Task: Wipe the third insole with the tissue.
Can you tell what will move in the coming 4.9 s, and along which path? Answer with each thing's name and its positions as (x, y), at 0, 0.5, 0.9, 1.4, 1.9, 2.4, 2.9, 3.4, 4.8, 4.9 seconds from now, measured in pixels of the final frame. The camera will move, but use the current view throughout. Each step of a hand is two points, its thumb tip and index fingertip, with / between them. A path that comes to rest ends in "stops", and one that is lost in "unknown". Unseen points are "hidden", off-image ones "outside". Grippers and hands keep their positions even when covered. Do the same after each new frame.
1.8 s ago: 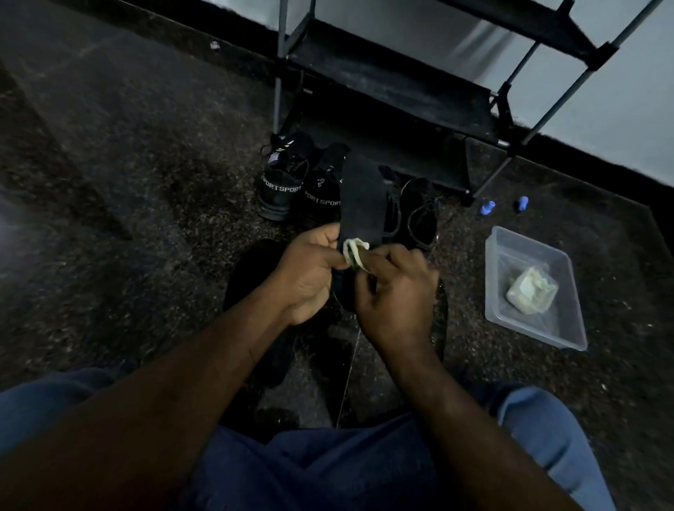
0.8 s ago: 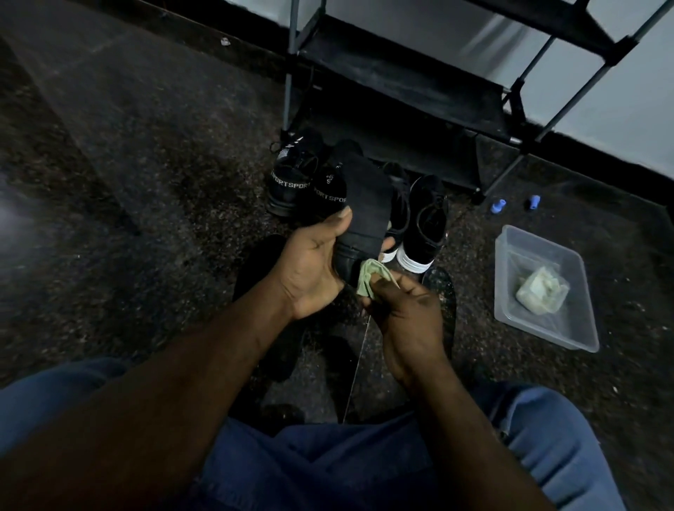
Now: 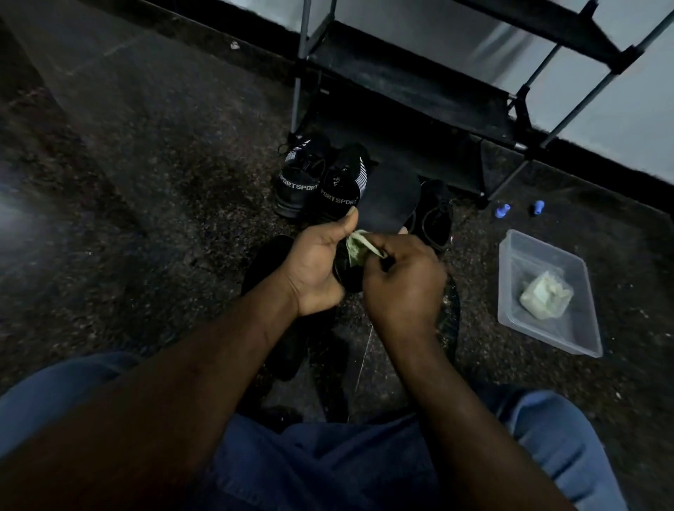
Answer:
plain black insole: (379, 216) (363, 221) (356, 211) (347, 209) (343, 212) (341, 213) (334, 219) (341, 213) (347, 205) (346, 202)
crumpled pale green tissue: (360, 247) (336, 266) (331, 247) (326, 245) (325, 256) (324, 259) (331, 262) (332, 264) (363, 234) (347, 238)
left hand: (359, 214)/(392, 230) (340, 203)/(378, 221) (327, 198)/(373, 218) (320, 195)/(367, 212) (326, 200)/(360, 210) (318, 199)/(359, 206) (314, 199)/(356, 206) (322, 201)/(364, 210) (330, 204)/(357, 209) (330, 202)/(358, 211)
right hand: (375, 252)/(366, 233) (343, 278)/(329, 266) (330, 258)/(323, 243) (329, 255)/(315, 245) (328, 269)/(315, 257) (330, 271)/(318, 249) (339, 278)/(328, 258) (341, 278)/(330, 262) (371, 238)/(365, 232) (353, 248)/(348, 237)

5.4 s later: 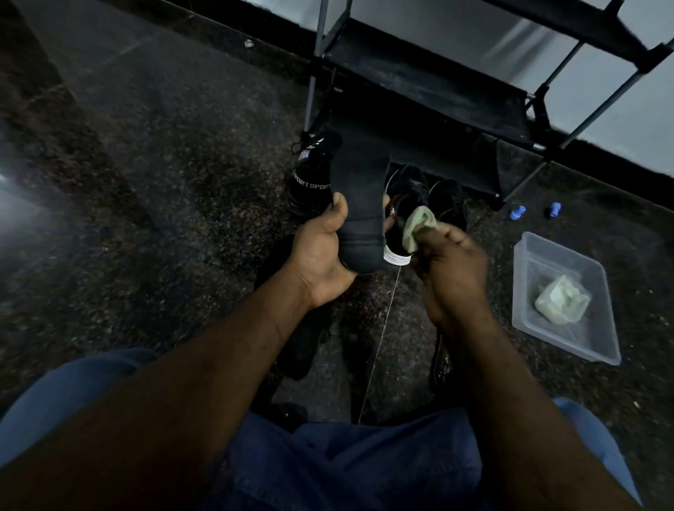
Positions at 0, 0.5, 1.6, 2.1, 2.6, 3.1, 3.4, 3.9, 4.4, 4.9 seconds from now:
plain black insole: (361, 202) (375, 190) (366, 200) (366, 203) (366, 213) (360, 207) (377, 208) (381, 218) (402, 307) (408, 333)
crumpled pale green tissue: (418, 224) (367, 236) (356, 240) (377, 230) (373, 253) (357, 258) (357, 242) (365, 262) (413, 315) (408, 315)
left hand: (342, 198)/(370, 200) (350, 203)/(376, 211) (349, 204)/(375, 216) (354, 206)/(381, 216) (335, 204)/(371, 212) (333, 203)/(367, 211) (347, 205)/(378, 218) (350, 216)/(376, 222) (360, 304)/(370, 297) (361, 324)/(359, 276)
right hand: (418, 232)/(417, 229) (373, 243)/(368, 235) (365, 249)/(357, 239) (385, 236)/(378, 228) (382, 262)/(375, 254) (368, 271)/(358, 258) (368, 250)/(358, 236) (374, 277)/(367, 267) (412, 314)/(412, 314) (410, 311)/(407, 312)

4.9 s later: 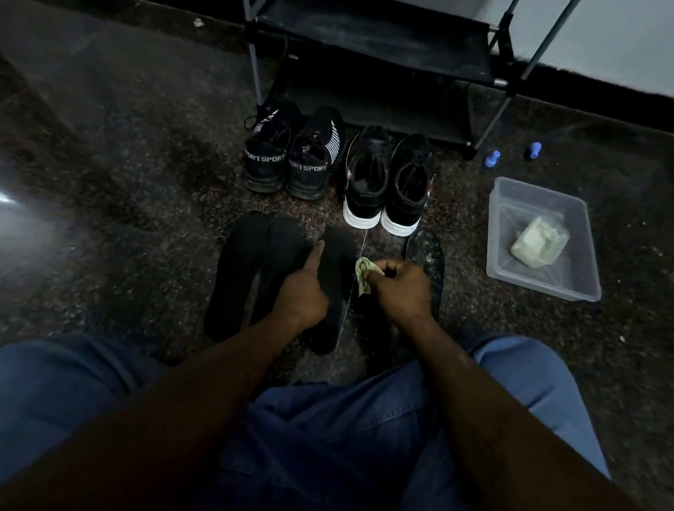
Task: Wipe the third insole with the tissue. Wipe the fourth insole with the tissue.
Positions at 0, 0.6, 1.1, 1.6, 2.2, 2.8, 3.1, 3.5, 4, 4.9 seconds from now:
plain black insole: (334, 287) (343, 278) (299, 299) stops
crumpled pale green tissue: (365, 274) (385, 252) (452, 241) (440, 229) (353, 221) (296, 170) (263, 181) (294, 154) (294, 160) (318, 161)
dark insole with pale speckles: (430, 274) (430, 274) (430, 274) (409, 267) (320, 282) (285, 264) (283, 273) (307, 264) (318, 257) (331, 263)
left hand: (324, 289)/(318, 243) (355, 279)/(349, 265) (417, 258)/(404, 247) (389, 250)/(395, 242) (277, 156)/(324, 175) (238, 138)/(318, 163) (232, 135)/(313, 158) (273, 151)/(315, 166) (282, 159)/(316, 169) (312, 210)/(336, 183)
right hand: (367, 271)/(365, 271) (385, 248)/(385, 253) (449, 233)/(450, 237) (430, 228)/(430, 227) (340, 237)/(347, 220) (306, 173)/(301, 159) (263, 188)/(264, 171) (291, 162)/(298, 163) (296, 163)/(303, 163) (323, 161)/(321, 156)

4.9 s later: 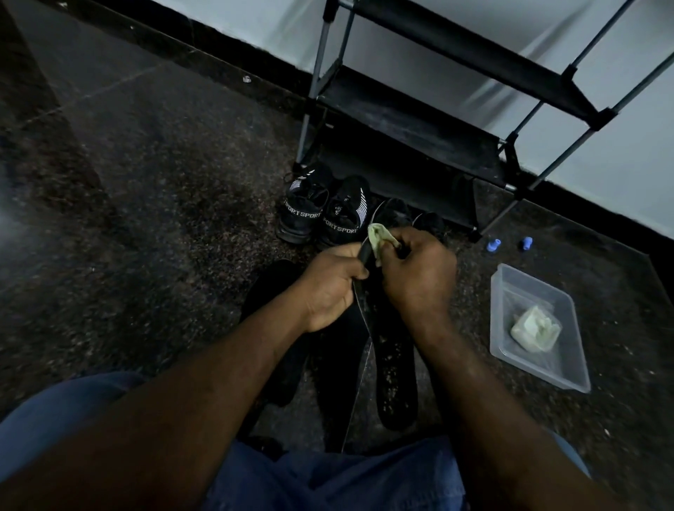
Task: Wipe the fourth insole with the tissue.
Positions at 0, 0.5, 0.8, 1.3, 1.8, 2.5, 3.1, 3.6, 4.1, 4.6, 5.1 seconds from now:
crumpled pale green tissue: (380, 238) (364, 245) (377, 240) (360, 247) (379, 242) (365, 245) (365, 247) (363, 246) (377, 243) (361, 251) (412, 272)
dark insole with pale speckles: (390, 335) (380, 330) (372, 317) (365, 322) (370, 309) (365, 314) (367, 323) (365, 313) (369, 310) (364, 317) (372, 304)
left hand: (368, 280)/(391, 259) (363, 281)/(388, 252) (363, 278)/(387, 250) (360, 281)/(384, 254) (362, 279)/(387, 249) (359, 277)/(383, 250) (357, 277)/(379, 251) (356, 276)/(379, 248) (361, 278)/(386, 249) (359, 282)/(383, 252) (357, 277)/(377, 255)
right hand: (386, 239)/(383, 234) (372, 252)/(366, 245) (382, 250)/(377, 241) (367, 263)/(359, 251) (389, 259)/(382, 245) (373, 262)/(364, 247) (369, 265)/(361, 247) (372, 262)/(363, 246) (383, 257)/(374, 241) (372, 268)/(361, 250) (411, 274)/(401, 265)

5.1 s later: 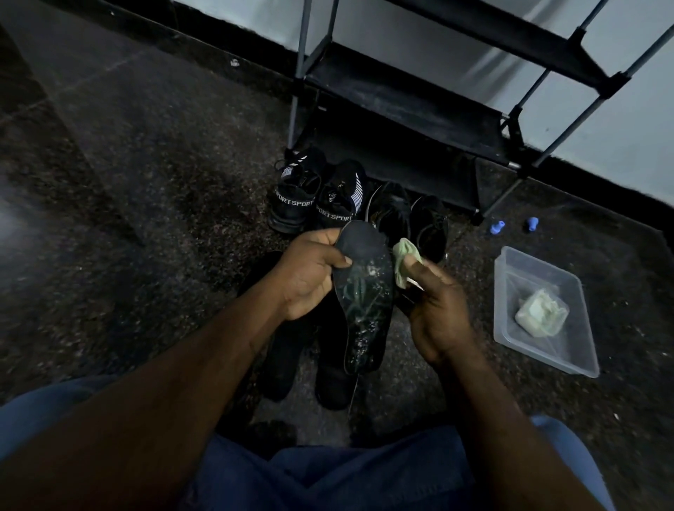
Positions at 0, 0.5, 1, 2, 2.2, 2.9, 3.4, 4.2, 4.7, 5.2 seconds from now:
crumpled pale green tissue: (405, 260) (393, 263) (358, 236) (342, 225) (325, 237) hidden hidden (371, 226) (352, 233) (366, 248)
dark insole with pale speckles: (364, 295) (341, 320) (332, 318) (339, 334) (330, 335) (325, 329) (337, 336) (342, 305) (347, 325) (341, 317)
left hand: (347, 267)/(368, 243) (349, 224)/(382, 245) (327, 206)/(378, 232) (318, 219)/(367, 240) (308, 211)/(352, 225) (306, 214)/(345, 224) (314, 214)/(361, 244) (341, 237)/(354, 238) (341, 237)/(362, 243) (353, 249)/(366, 250)
right hand: (405, 262)/(395, 253) (374, 274)/(374, 265) (363, 228)/(361, 220) (343, 239)/(338, 223) (329, 253)/(321, 233) (324, 276)/(316, 251) (329, 237)/(322, 230) (378, 232)/(372, 216) (362, 249)/(350, 231) (374, 265)/(367, 241)

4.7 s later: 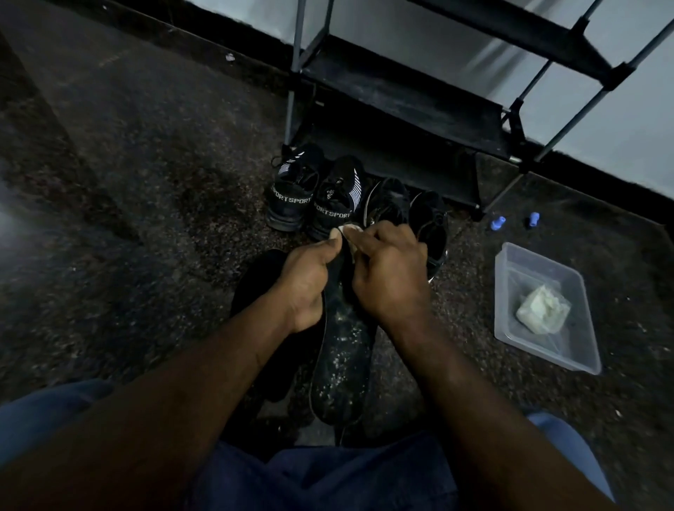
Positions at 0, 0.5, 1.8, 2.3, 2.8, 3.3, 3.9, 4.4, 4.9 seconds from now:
crumpled pale green tissue: (350, 231) (365, 246) (365, 230) (361, 236) (357, 242) (341, 244) (377, 239) (383, 283) (382, 272)
dark insole with pale speckles: (345, 325) (340, 317) (346, 319) (353, 323) (360, 330) (355, 332) (360, 324) (350, 333) (350, 319)
left hand: (339, 235)/(361, 241) (351, 247)/(364, 248) (353, 269)/(370, 250) (351, 279)/(376, 250) (361, 266)/(380, 246) (356, 258)/(374, 249) (358, 294)/(386, 263) (349, 294)/(359, 275) (364, 273)/(381, 284)
right hand: (360, 248)/(348, 229) (372, 264)/(366, 239) (372, 245)/(362, 224) (361, 244)/(358, 228) (361, 247)/(357, 229) (346, 251)/(339, 232) (383, 237)/(380, 227) (390, 286)/(384, 273) (376, 277)/(381, 263)

